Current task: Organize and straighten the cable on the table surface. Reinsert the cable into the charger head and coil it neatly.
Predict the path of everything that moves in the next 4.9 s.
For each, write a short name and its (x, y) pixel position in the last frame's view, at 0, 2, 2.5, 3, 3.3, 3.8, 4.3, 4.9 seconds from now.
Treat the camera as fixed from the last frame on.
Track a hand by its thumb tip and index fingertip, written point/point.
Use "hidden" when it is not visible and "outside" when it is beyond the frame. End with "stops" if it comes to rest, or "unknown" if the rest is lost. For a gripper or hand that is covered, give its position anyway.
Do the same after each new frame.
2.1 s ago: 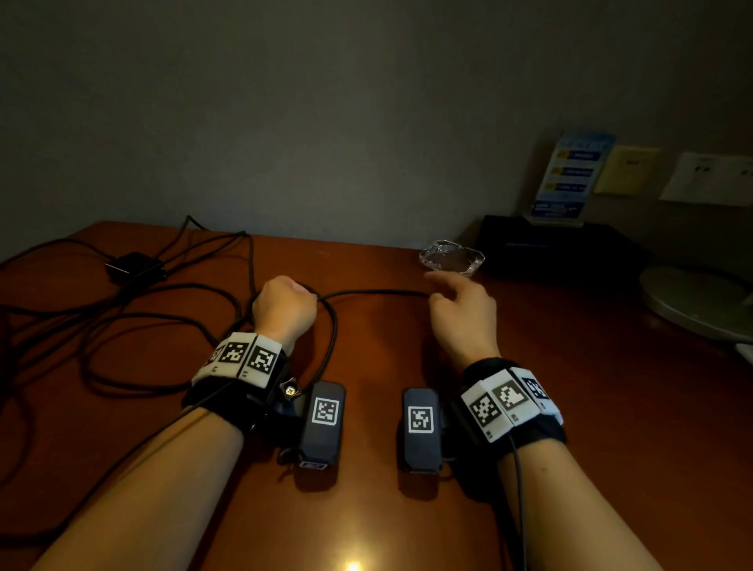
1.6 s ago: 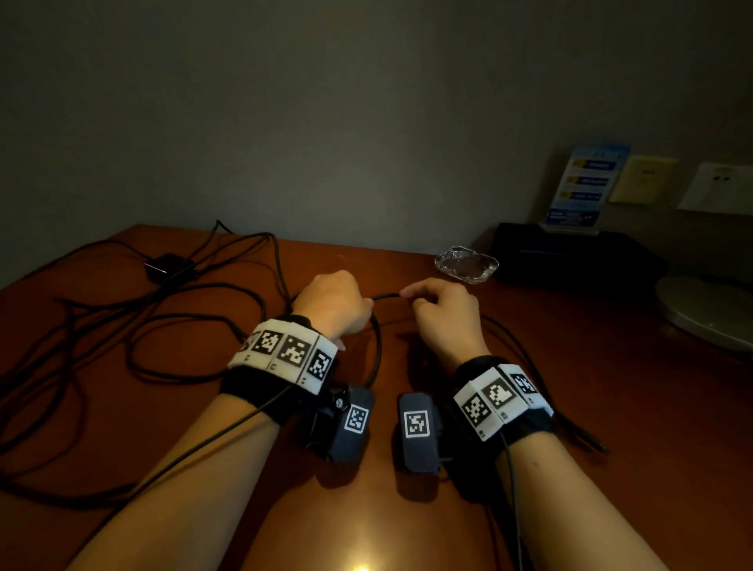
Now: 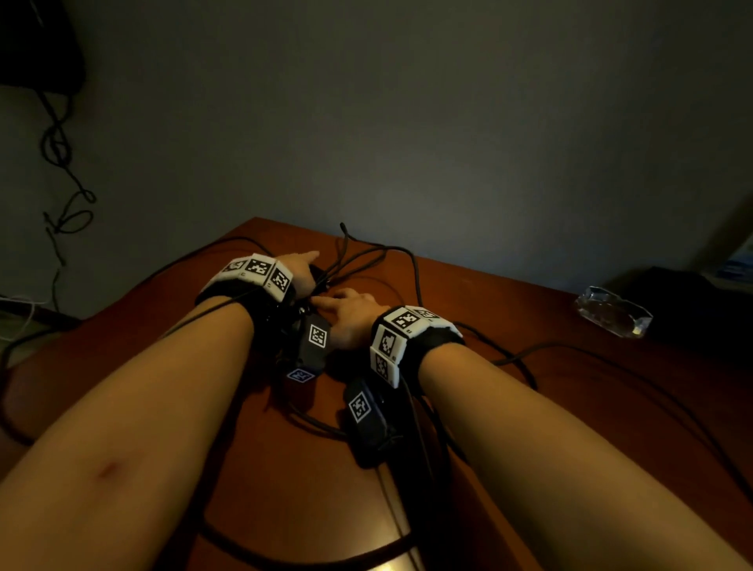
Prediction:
black charger head: (315, 278) (404, 145) (381, 213) (522, 301) (528, 319) (540, 305) (577, 374) (507, 339)
long black cable: (353, 277) (437, 333) (473, 355) (634, 404) (653, 422) (628, 378) (639, 412) (624, 384)
left hand: (305, 284)/(308, 251) (411, 129)/(386, 161) (395, 196)/(365, 212) (553, 288)/(506, 289) (555, 303)/(501, 300) (548, 273)/(510, 284) (603, 403)/(568, 348) (524, 313)/(491, 314)
right hand: (314, 342)/(309, 297) (357, 297)/(365, 277) (481, 338)/(467, 336) (692, 407)/(653, 384) (732, 355)/(677, 313) (585, 339)/(577, 326) (641, 326)/(633, 343) (687, 327)/(672, 336)

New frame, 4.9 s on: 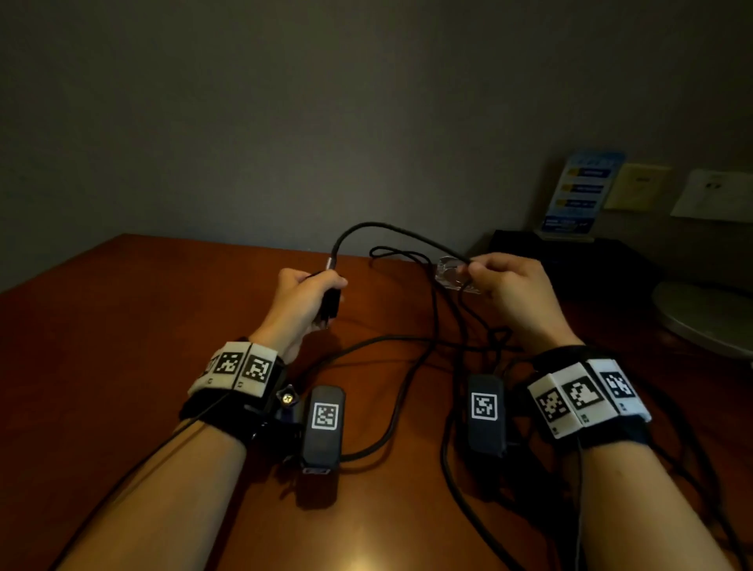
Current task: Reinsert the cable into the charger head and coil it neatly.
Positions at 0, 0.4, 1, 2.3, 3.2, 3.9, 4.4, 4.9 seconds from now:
black charger head: (328, 301) (353, 294) (373, 267) (411, 246) (409, 280) (386, 272) (401, 282) (387, 267)
long black cable: (435, 324) (432, 325) (427, 322) (421, 325) (425, 325) (421, 322) (416, 329) (394, 326)
left hand: (346, 276)/(331, 285) (365, 302)/(348, 258) (363, 249)/(360, 293) (406, 250)/(413, 251) (424, 262)/(409, 278) (384, 245)/(398, 271) (398, 250)/(394, 274) (382, 237)/(409, 255)
right hand: (471, 265)/(458, 274) (462, 262)/(448, 272) (447, 269)/(432, 290) (457, 227)/(422, 256) (428, 239)/(398, 257) (451, 235)/(435, 269) (440, 236)/(418, 266) (409, 245)/(391, 235)

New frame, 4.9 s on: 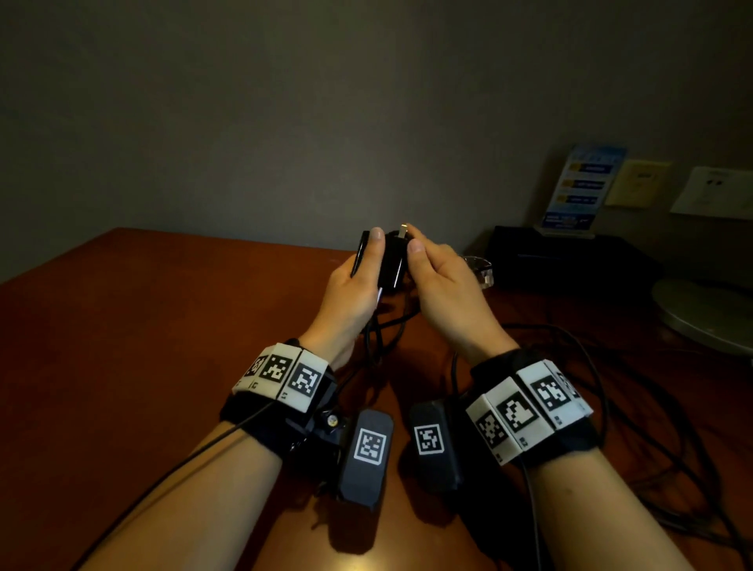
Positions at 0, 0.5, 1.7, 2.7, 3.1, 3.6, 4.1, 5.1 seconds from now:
black charger head: (387, 261) (396, 262) (406, 276) (378, 233) (274, 209) (270, 206) (309, 221) (367, 253)
long black cable: (394, 321) (408, 320) (384, 339) (370, 340) (347, 321) (361, 314) (378, 327) (372, 328)
left hand: (382, 231)/(409, 249) (416, 248)/(422, 259) (413, 240)/(423, 295) (413, 268)/(405, 283) (331, 205)/(329, 221) (322, 210)/(324, 236) (349, 235)/(343, 264) (403, 269)/(406, 294)
right hand: (409, 239)/(391, 229) (425, 234)/(405, 224) (412, 233)/(404, 245) (438, 233)/(422, 248) (372, 368)/(325, 334) (399, 343)/(398, 354) (428, 320)/(427, 325) (381, 310)/(376, 306)

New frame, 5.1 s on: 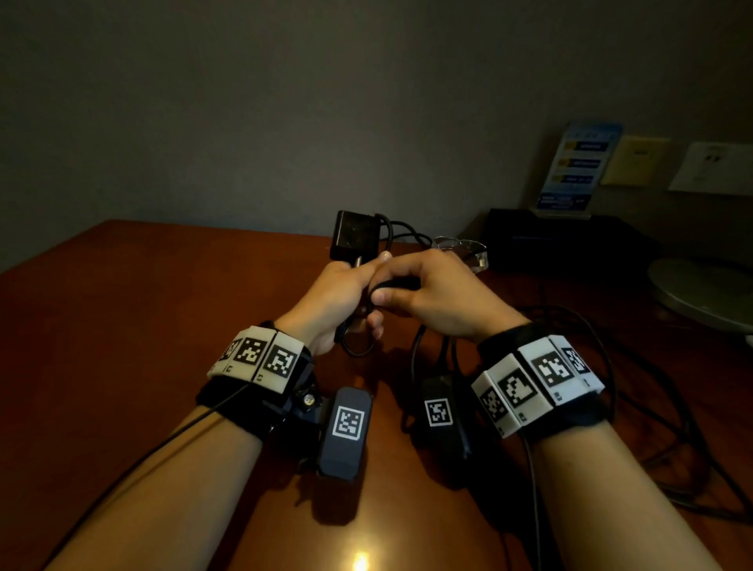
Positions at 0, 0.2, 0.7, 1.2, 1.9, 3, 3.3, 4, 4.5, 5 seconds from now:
black charger head: (355, 237) (350, 234) (373, 256) (388, 279) (403, 270) (329, 231) (265, 224) (245, 237) (229, 232) (262, 219)
long black cable: (362, 312) (364, 293) (406, 272) (415, 290) (419, 290) (357, 280) (331, 267) (322, 305) (311, 305) (316, 318)
left hand: (393, 252)/(396, 278) (386, 252)/(382, 278) (406, 301)/(367, 303) (417, 319)/(374, 341) (427, 314)/(379, 342) (375, 248)/(381, 271) (329, 222)/(346, 240) (299, 231)/(308, 251) (282, 217)/(283, 246) (311, 221)/(306, 249)
right hand: (371, 294)/(366, 290) (384, 285)/(402, 274) (439, 257)/(416, 251) (425, 251)/(410, 235) (422, 279)/(391, 253) (384, 282)/(387, 311) (383, 307)/(387, 337) (378, 310)/(405, 335) (405, 307)/(403, 314) (402, 298)/(392, 295)

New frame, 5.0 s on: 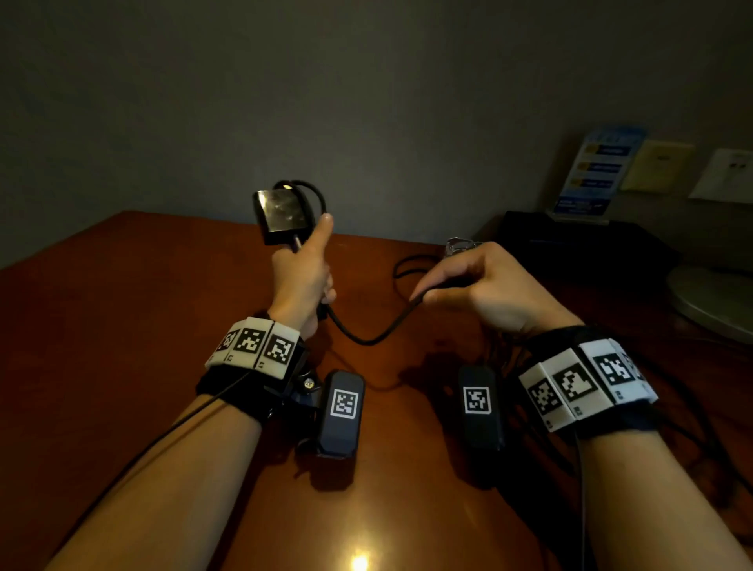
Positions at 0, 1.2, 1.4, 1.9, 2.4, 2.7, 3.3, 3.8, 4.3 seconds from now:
black charger head: (282, 214) (388, 255) (383, 254) (411, 284) (415, 277) (413, 276) (386, 215) (370, 222) (370, 238)
long black cable: (333, 316) (379, 324) (400, 288) (412, 319) (398, 312) (397, 311) (384, 252) (375, 263) (378, 291)
left hand: (330, 218)/(325, 245) (419, 311)/(410, 306) (418, 298)/(397, 297) (423, 331)/(413, 315) (420, 334)/(381, 334) (421, 335)/(376, 337) (424, 266)/(386, 287) (413, 251)/(381, 281) (410, 256)/(412, 274)
right hand: (421, 298)/(412, 295) (403, 277)/(439, 277) (417, 271)/(434, 274) (417, 260)/(425, 254) (441, 247)/(443, 246) (445, 244)/(441, 247) (442, 252)/(421, 271) (421, 267)/(409, 291) (417, 269)/(407, 291)

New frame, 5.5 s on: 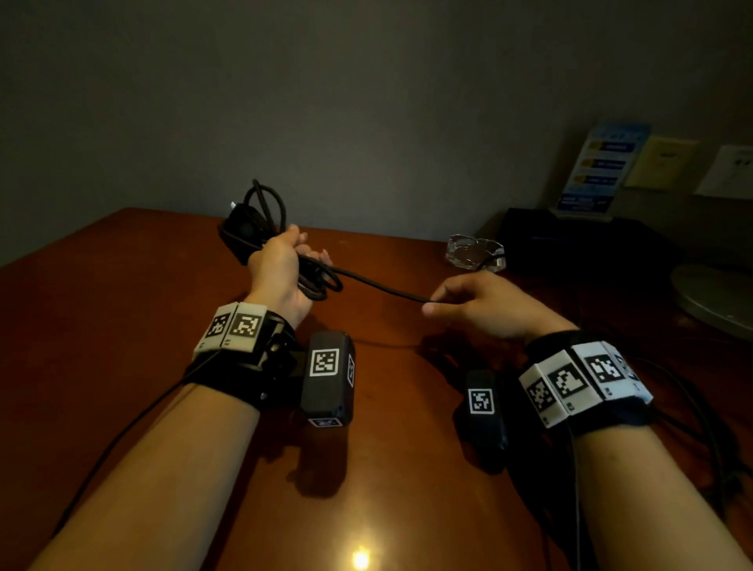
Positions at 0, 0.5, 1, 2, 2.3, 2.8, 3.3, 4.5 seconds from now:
black charger head: (245, 232) (246, 235) (270, 234) (401, 245) (397, 252) (355, 240) (417, 274) (371, 240)
long black cable: (315, 274) (320, 280) (335, 300) (392, 332) (388, 332) (362, 270) (401, 303) (390, 307)
left hand: (297, 229)/(306, 236) (301, 231)/(310, 239) (317, 240)/(313, 245) (437, 319)/(439, 294) (418, 302)/(426, 290) (384, 277)/(381, 284) (421, 328)/(414, 327) (414, 265)/(422, 276)
right hand: (418, 309)/(425, 314) (432, 305)/(438, 308) (402, 326)/(400, 328) (391, 274)/(414, 258) (398, 279)/(409, 267) (443, 250)/(445, 254) (475, 222)/(472, 226) (402, 284)/(390, 280)

